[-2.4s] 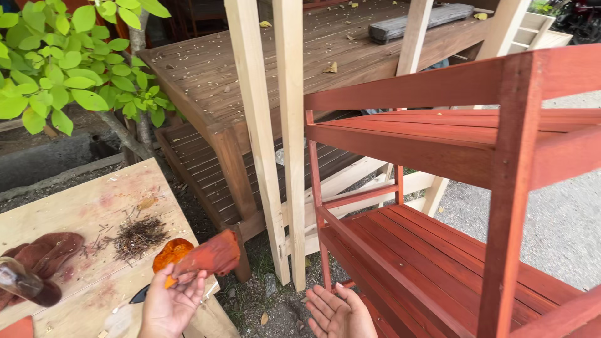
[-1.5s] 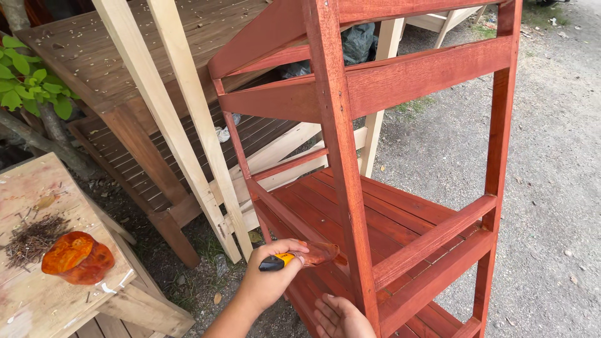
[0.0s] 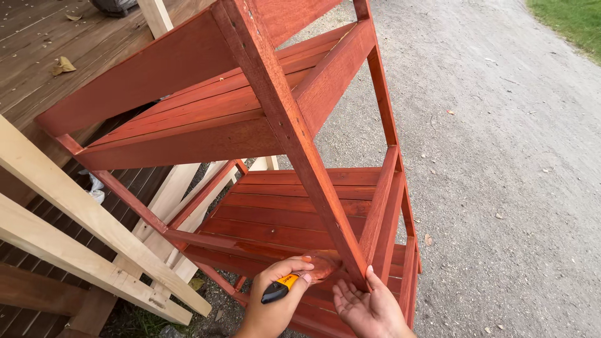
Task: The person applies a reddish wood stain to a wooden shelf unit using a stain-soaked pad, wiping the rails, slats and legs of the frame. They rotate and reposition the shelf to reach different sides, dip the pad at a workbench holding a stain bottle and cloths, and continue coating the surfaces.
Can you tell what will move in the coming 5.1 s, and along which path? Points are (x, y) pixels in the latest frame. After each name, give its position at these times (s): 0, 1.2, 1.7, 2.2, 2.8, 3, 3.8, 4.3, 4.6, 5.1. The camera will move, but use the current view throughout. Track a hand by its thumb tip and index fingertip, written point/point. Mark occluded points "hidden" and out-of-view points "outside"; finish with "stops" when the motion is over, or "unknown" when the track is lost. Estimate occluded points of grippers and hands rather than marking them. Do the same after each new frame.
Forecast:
cloth-wrapped brush with yellow and black handle: (300, 275) (230, 257) (238, 269) (237, 266) (214, 252) (217, 260) (177, 244) (168, 234) stops
left hand: (308, 277)/(311, 269) (232, 255)/(232, 249) (240, 272)/(243, 266) (237, 269)/(238, 264) (217, 253)/(218, 252) (217, 260)/(218, 257) (183, 246)/(180, 245) (173, 230)/(171, 235) stops
right hand: (373, 267)/(351, 276) (406, 272)/(360, 286) (314, 298)/(324, 284) (305, 291)/(316, 280) (308, 291)/(313, 285) (312, 291)/(317, 285) (305, 290)/(316, 276) (301, 288)/(313, 276) (297, 288)/(310, 275) (302, 303)/(311, 290)

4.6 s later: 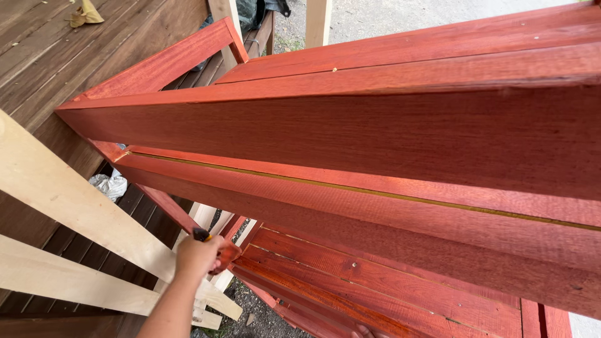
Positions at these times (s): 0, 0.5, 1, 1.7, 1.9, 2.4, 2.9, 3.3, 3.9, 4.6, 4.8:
cloth-wrapped brush with yellow and black handle: (218, 249) (216, 247) (212, 255) outside outside outside outside outside outside outside outside
left hand: (222, 238)/(223, 249) (217, 236)/(218, 248) (224, 251)/(222, 255) outside outside outside outside outside outside outside outside
right hand: (362, 319)/(371, 300) (367, 337)/(369, 316) outside outside/(395, 333) outside/(396, 331) outside outside outside outside outside outside

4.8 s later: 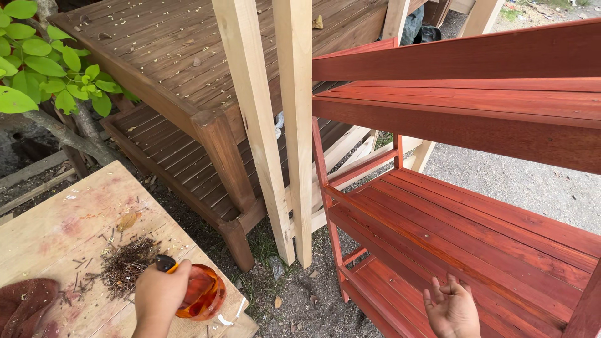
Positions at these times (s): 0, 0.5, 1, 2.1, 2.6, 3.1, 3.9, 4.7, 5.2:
cloth-wrapped brush with yellow and black handle: (186, 276) (169, 259) (318, 226) outside (434, 271) (505, 331) (469, 327) (443, 292) (402, 253)
left hand: (185, 264)/(175, 280) (152, 238)/(156, 247) (293, 211)/(308, 222) outside/(492, 327) (440, 268)/(430, 261) (514, 334)/(499, 317) (464, 324)/(465, 315) (439, 288)/(438, 283) (405, 251)/(402, 245)
right hand: (442, 289)/(460, 277) (452, 291)/(476, 295) (490, 325)/(505, 324) (581, 336)/(561, 322) (572, 334)/(559, 319) (572, 337)/(558, 321) outside/(569, 325) outside/(586, 324) (525, 335)/(592, 327)

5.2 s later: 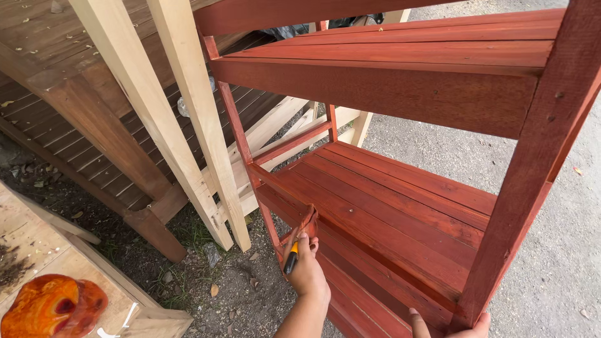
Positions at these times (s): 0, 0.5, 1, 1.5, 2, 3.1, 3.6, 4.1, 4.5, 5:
cloth-wrapped brush with yellow and black handle: (300, 238) (284, 219) (287, 226) (253, 185) (257, 194) (254, 188) (286, 216) (268, 195) (307, 241) (436, 283)
left hand: (302, 235)/(302, 228) (278, 214)/(285, 214) (283, 226)/(292, 224) (253, 181)/(258, 183) (259, 191)/(263, 188) (258, 186)/(260, 182) (287, 214)/(288, 207) (270, 189)/(270, 193) (305, 238)/(305, 234) (448, 292)/(430, 248)
right hand: (420, 310)/(479, 295) (364, 303)/(399, 291) (352, 265)/(368, 247) (357, 271)/(371, 249) (351, 265)/(358, 248) (346, 261)/(343, 245) (348, 273)/(355, 252) (435, 317)/(446, 294) (456, 316)/(460, 291) (586, 274)/(580, 254)

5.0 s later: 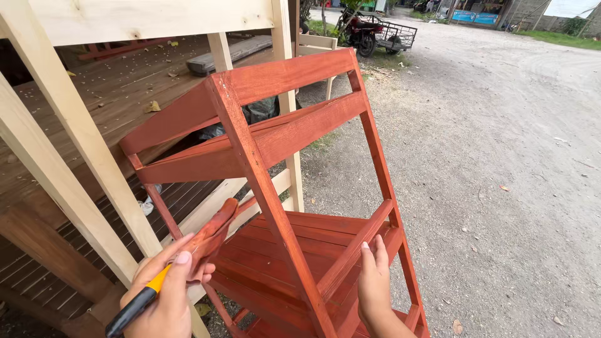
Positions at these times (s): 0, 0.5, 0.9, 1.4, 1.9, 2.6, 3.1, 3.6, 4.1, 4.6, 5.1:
cloth-wrapped brush with yellow and black handle: (188, 255) (311, 108) (349, 93) (349, 86) (350, 86) (346, 80) (349, 77) (351, 84) (346, 82) (351, 75) (347, 91)
left hand: (185, 255)/(191, 240) (312, 107)/(315, 102) (354, 96)/(349, 85) (352, 86)/(347, 79) (354, 85)/(350, 80) (337, 70)/(333, 77) (345, 68)/(339, 73) (351, 82)/(345, 88) (340, 74)/(337, 81) (345, 68)/(344, 72) (352, 96)/(348, 93)
right hand: (366, 248)/(378, 239) (365, 215)/(383, 204) (382, 193)/(385, 184) (375, 186)/(380, 176) (360, 191)/(379, 171) (359, 191)/(378, 170) (357, 191)/(378, 170) (358, 191)/(379, 170) (358, 192)/(378, 169) (359, 191)/(378, 168) (362, 186)/(377, 169)

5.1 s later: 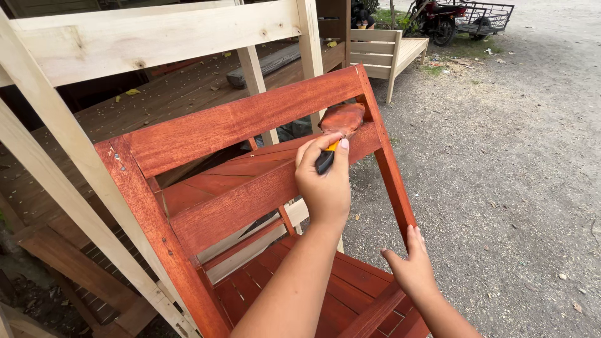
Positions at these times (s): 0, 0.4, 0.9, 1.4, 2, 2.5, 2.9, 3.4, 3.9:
cloth-wrapped brush with yellow and black handle: (337, 134) (353, 199) (377, 238) (346, 313) outside outside outside outside outside
left hand: (344, 141)/(340, 136) (361, 235)/(358, 220) (373, 276)/(372, 255) (334, 312)/(311, 285) outside outside outside outside outside
right hand: (383, 248)/(410, 222) (372, 218)/(346, 218) (359, 239)/(344, 247) (318, 282)/(294, 313) outside outside outside outside outside

